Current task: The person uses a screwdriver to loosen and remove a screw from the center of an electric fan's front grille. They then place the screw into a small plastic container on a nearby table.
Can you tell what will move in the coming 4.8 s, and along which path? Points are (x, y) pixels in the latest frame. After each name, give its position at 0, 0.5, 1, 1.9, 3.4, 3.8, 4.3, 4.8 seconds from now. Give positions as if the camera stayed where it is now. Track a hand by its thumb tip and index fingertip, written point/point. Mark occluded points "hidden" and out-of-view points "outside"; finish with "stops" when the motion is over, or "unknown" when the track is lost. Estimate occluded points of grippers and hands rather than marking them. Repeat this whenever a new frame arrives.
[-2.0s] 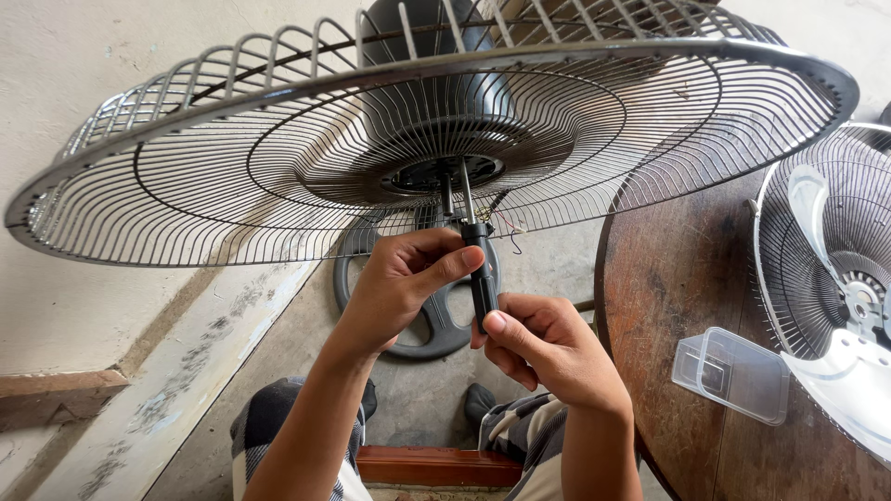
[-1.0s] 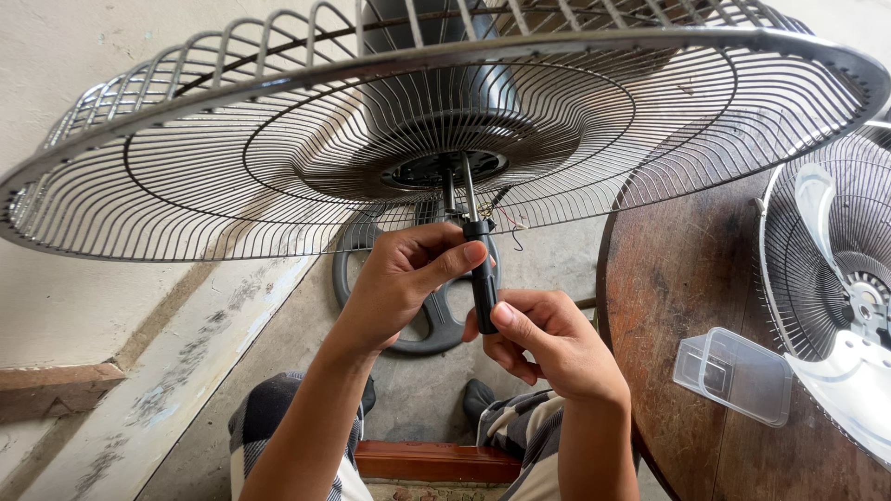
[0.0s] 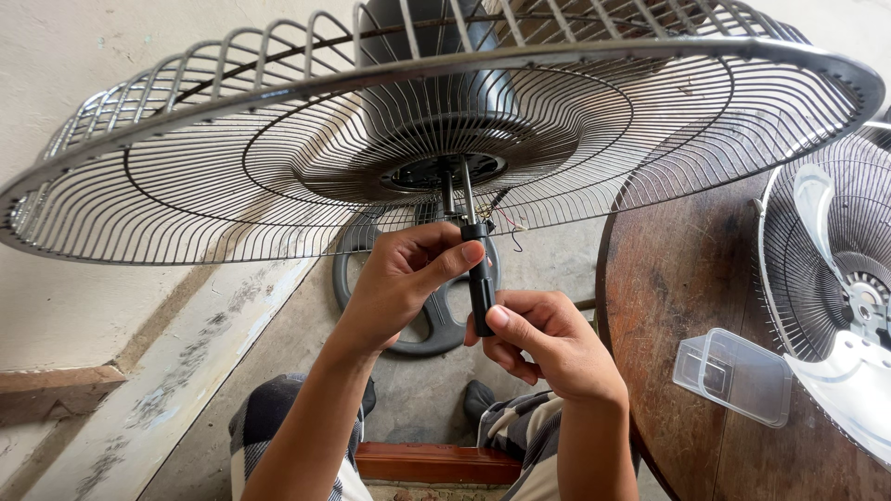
left hand: (472, 253)/(475, 266) (474, 253)/(474, 268) (476, 257)/(473, 276) (478, 262)/(467, 282) (472, 265)/(476, 271) (477, 266)/(477, 274) (474, 263)/(480, 268) (477, 264)/(473, 277)

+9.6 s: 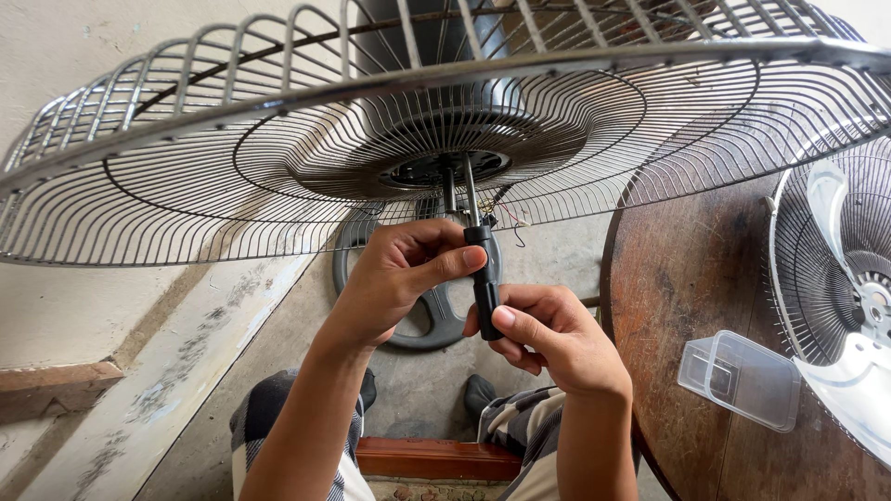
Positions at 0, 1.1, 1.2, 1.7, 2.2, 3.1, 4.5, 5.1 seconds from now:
left hand: (475, 258)/(474, 266) (484, 257)/(474, 270) (483, 259)/(476, 270) (478, 255)/(476, 269) (480, 258)/(473, 273) (477, 252)/(482, 258) (474, 244)/(483, 250) (475, 243)/(474, 263)
right hand: (499, 310)/(476, 327) (498, 312)/(490, 329) (495, 314)/(490, 328) (499, 313)/(479, 326) (501, 312)/(482, 323) (501, 310)/(477, 323) (504, 300)/(464, 305) (489, 292)/(456, 293)

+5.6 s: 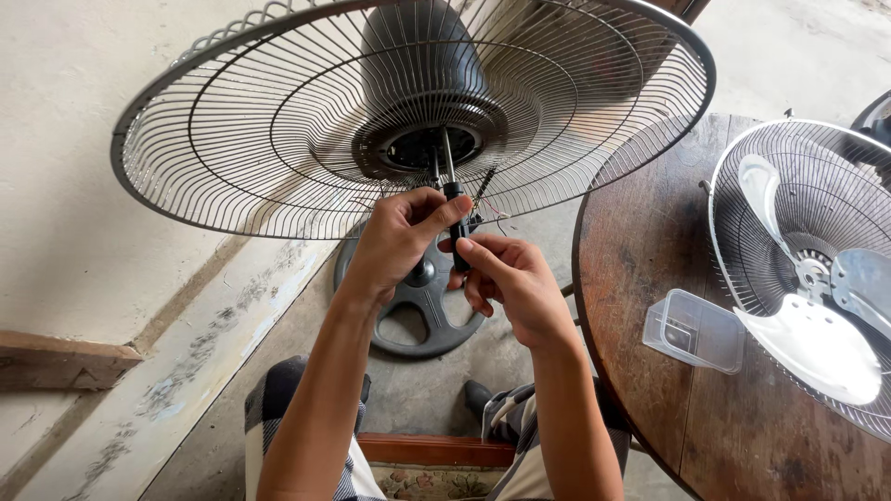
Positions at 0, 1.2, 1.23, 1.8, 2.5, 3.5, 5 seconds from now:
right hand: (467, 239)/(444, 247) (471, 250)/(447, 242) (471, 251)/(448, 242) (470, 252)/(451, 245) (481, 249)/(456, 250) (482, 248)/(451, 258) (475, 254)/(454, 271)

